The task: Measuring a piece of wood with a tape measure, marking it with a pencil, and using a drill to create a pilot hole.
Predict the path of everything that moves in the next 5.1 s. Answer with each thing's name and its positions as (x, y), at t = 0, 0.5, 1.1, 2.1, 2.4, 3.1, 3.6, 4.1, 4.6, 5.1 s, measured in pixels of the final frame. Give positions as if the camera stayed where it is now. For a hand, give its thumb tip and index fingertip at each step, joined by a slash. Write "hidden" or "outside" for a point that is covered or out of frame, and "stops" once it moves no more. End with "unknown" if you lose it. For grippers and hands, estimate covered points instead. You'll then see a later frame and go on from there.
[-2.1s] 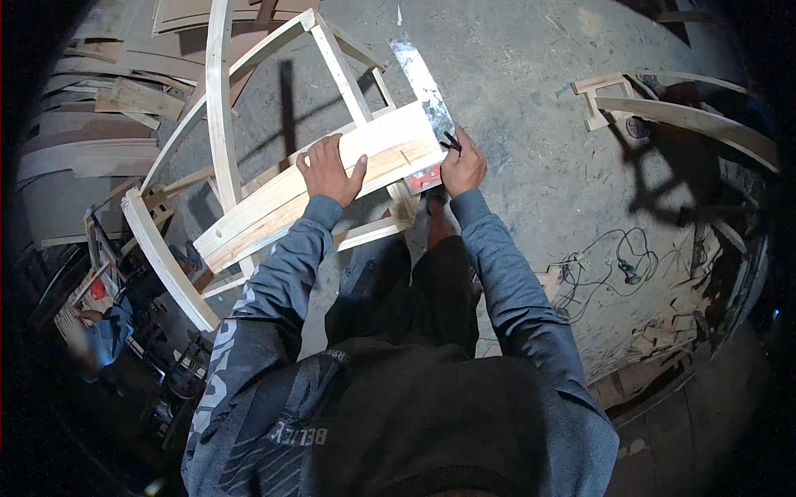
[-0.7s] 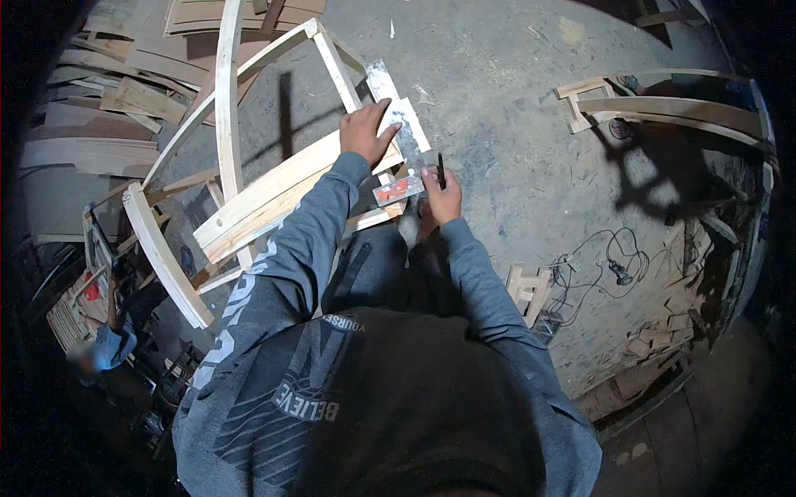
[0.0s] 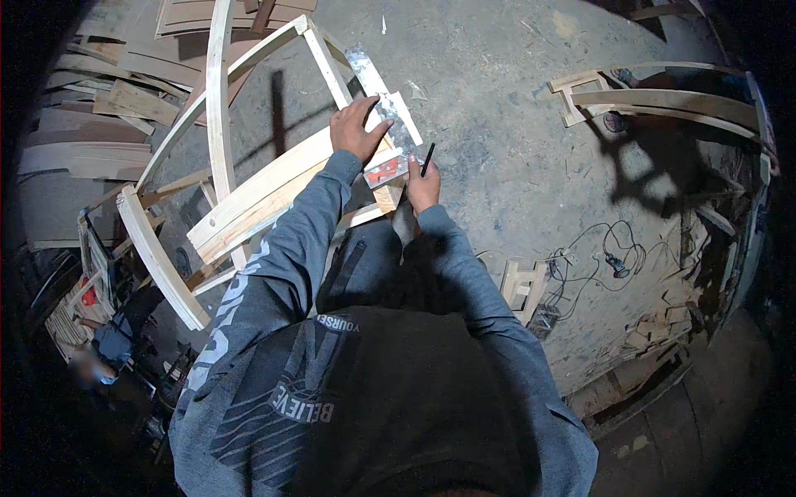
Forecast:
black pencil: (428, 159) (425, 158) (424, 159) (424, 159) (425, 159) (425, 159) (424, 161) (424, 159) (430, 115) (420, 125)
right hand: (410, 157)/(409, 161) (408, 159)/(408, 165) (407, 158)/(406, 169) (406, 159)/(406, 164) (406, 160)/(406, 165) (407, 160)/(408, 164) (407, 161)/(407, 166) (408, 160)/(408, 165) (423, 112)/(423, 108) (413, 124)/(412, 116)

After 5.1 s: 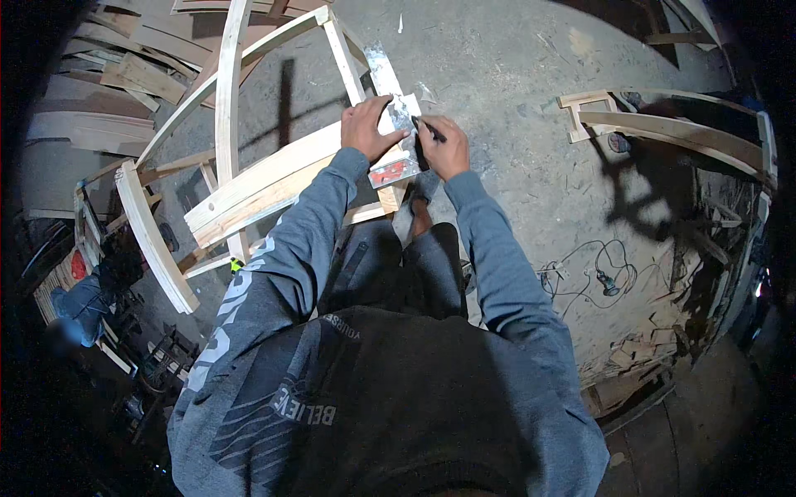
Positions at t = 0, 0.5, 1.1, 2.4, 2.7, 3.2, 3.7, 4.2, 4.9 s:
metal try square with red handle: (397, 114) (397, 116) (373, 126) (371, 125) (370, 125) (369, 125) (369, 125) (455, 130) (497, 160)
black pencil: (430, 129) (445, 168) (404, 169) (417, 168) (402, 123) (418, 192) (414, 156) (484, 184) (514, 219)
left hand: (405, 134)/(390, 98) (404, 134)/(388, 99) (378, 143)/(362, 109) (378, 142)/(362, 108) (377, 143)/(362, 109) (377, 143)/(361, 110) (366, 146)/(343, 113) (255, 208)/(268, 208) (273, 207)/(278, 186)
right hand: (423, 127)/(423, 119) (434, 172)/(436, 176) (398, 173)/(402, 177) (405, 166)/(412, 163) (396, 123)/(399, 113) (412, 190)/(413, 186) (403, 160)/(409, 166) (465, 184)/(465, 191) (499, 216)/(495, 224)

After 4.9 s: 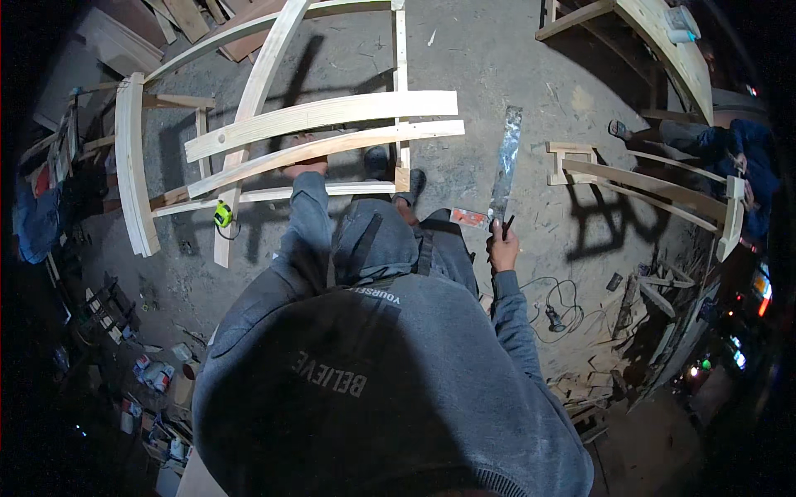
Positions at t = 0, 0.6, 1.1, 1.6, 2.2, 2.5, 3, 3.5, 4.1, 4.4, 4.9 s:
metal try square with red handle: (505, 174) (494, 165) (484, 152) (462, 109) (460, 108) (460, 106) (435, 118) (435, 114) (434, 107) (436, 107) (439, 103)
black pencil: (507, 226) (512, 207) (507, 194) (485, 149) (476, 146) (477, 144) (461, 162) (453, 159) (447, 154) (447, 154) (495, 155)
pale curved wood piece with knot: (321, 113) (324, 110) (337, 125) stops
left hand: (277, 162)/(291, 143) (315, 136)/(319, 97) (318, 138)/(322, 130) (341, 131)/(329, 122) (380, 150)/(370, 114) (380, 148)/(366, 114) (418, 132)/(416, 100) (431, 126)/(431, 103) (434, 130)/(430, 104) stops
right hand: (495, 221)/(489, 227) (497, 203)/(500, 196) (496, 190)/(495, 183) (478, 147)/(478, 138) (472, 141)/(472, 132) (470, 140)/(471, 132) (452, 155)/(453, 149) (436, 153)/(434, 156) (435, 146)/(428, 154) (435, 146)/(428, 154) (488, 146)/(485, 147)

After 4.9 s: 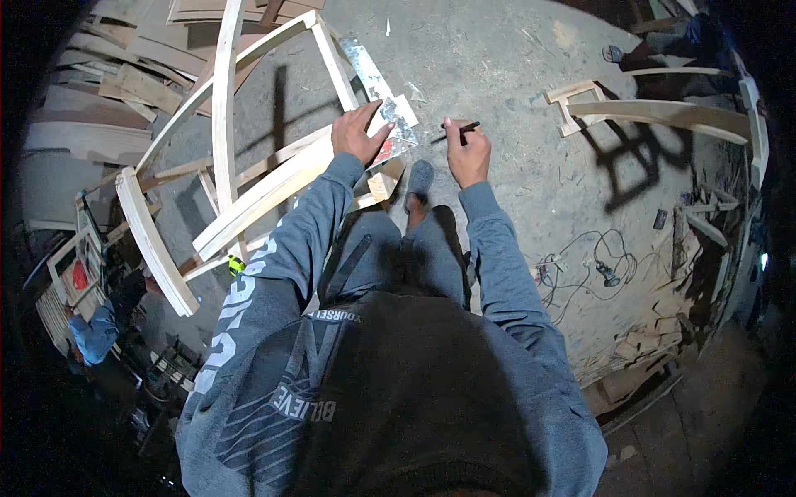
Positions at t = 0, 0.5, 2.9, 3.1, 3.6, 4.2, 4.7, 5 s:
metal try square with red handle: (383, 99) (384, 100) (359, 115) (357, 109) (356, 110) (293, 145) (300, 128) (283, 130)
black pencil: (458, 132) (422, 115) (402, 158) (416, 126) (413, 153) hidden hidden hidden
left hand: (391, 128)/(379, 104) (392, 127)/(381, 102) (365, 138)/(353, 115) (367, 140)/(356, 116) (367, 139)/(356, 116) (302, 138)/(292, 138) (302, 164)/(289, 151) (290, 155)/(275, 143)
right hand: (444, 125)/(445, 127) (414, 116)/(414, 109) (393, 156)/(399, 162) (404, 123)/(404, 120) (405, 153)/(406, 148) unknown

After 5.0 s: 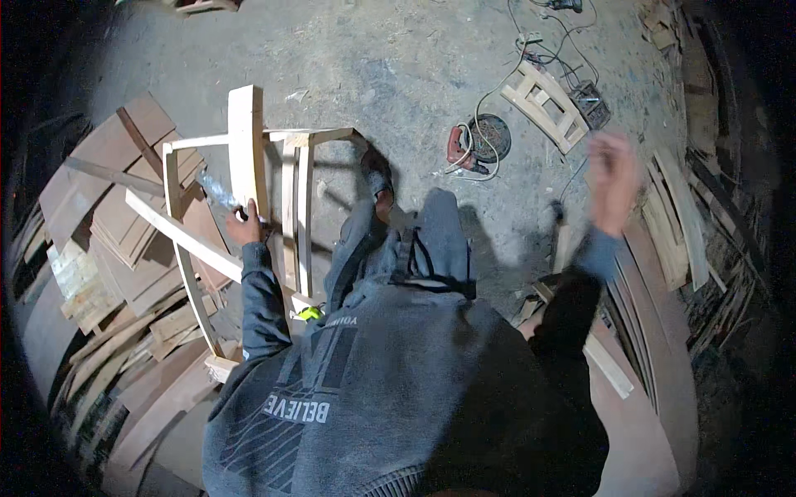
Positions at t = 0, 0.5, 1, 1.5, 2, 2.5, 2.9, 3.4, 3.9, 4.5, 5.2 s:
pale curved wood piece with knot: (244, 193) (244, 193) (244, 193) (244, 193) (244, 193) (244, 193) (244, 193) (254, 205) (250, 203) (257, 205) (256, 205)
orange-grained curved wood piece: (260, 190) (260, 190) (260, 190) (260, 190) (260, 190) (260, 190) (260, 190) (267, 205) (264, 206) (272, 207) (271, 207)
red corded drill: (460, 150) (459, 148) (468, 150) (493, 211) (413, 177) (362, 31) (320, 8) (212, 27) (186, 53) (176, 60) (174, 62)
left hand: (248, 205)/(237, 212) (325, 264)/(305, 254) (397, 266)/(394, 265) (437, 217)/(463, 229) (424, 169)/(426, 164) (408, 81)/(370, 68) (312, 65)/(292, 70) (273, 141)/(242, 145) (266, 137)/(246, 145) (276, 140)/(250, 146) (277, 139)/(249, 144)
right hand: (596, 156)/(594, 144) (459, 172)/(458, 171) (464, 161)/(459, 161) (513, 241)/(508, 241) (578, 253)/(578, 237) (363, 68)/(369, 61) (353, 9)/(355, 16) outside/(238, 2) (204, 18)/(205, 27) (192, 26)/(195, 32) (187, 33)/(194, 33)

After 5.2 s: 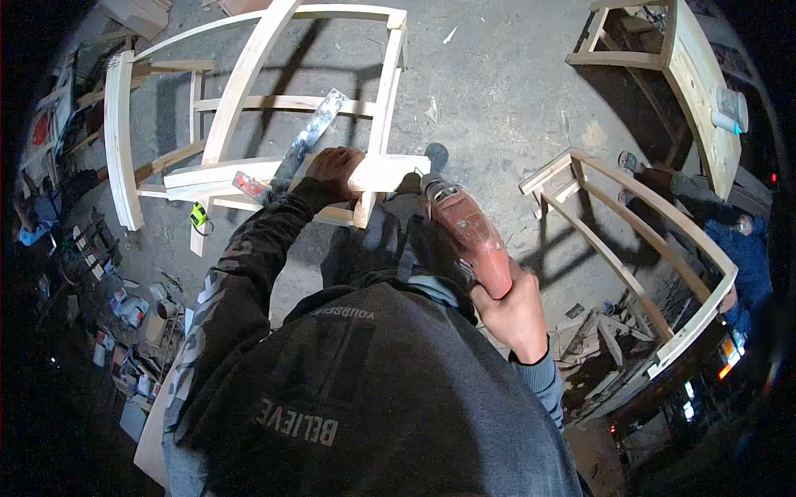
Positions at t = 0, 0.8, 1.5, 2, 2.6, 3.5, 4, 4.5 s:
red corded drill: (468, 232) (454, 226) (451, 222) (451, 222) (447, 228) (509, 254) (464, 245) (465, 242)
right hand: (479, 287)/(487, 262) (464, 281)/(474, 258) (461, 278)/(473, 257) (460, 277)/(469, 254) (455, 282)/(463, 260) (509, 316)/(509, 309) (472, 303)/(474, 278) (472, 300)/(477, 275)

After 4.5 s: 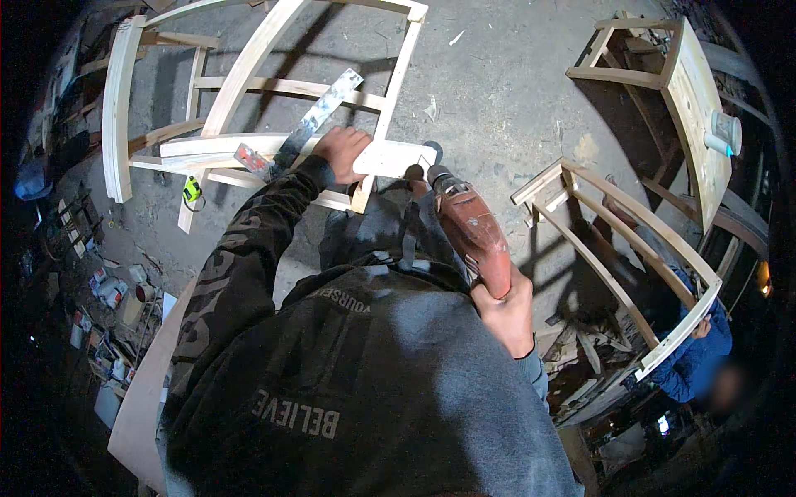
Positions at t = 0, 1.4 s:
red corded drill: (473, 227) (457, 207)
right hand: (478, 284)/(482, 261) (463, 258)/(474, 241)

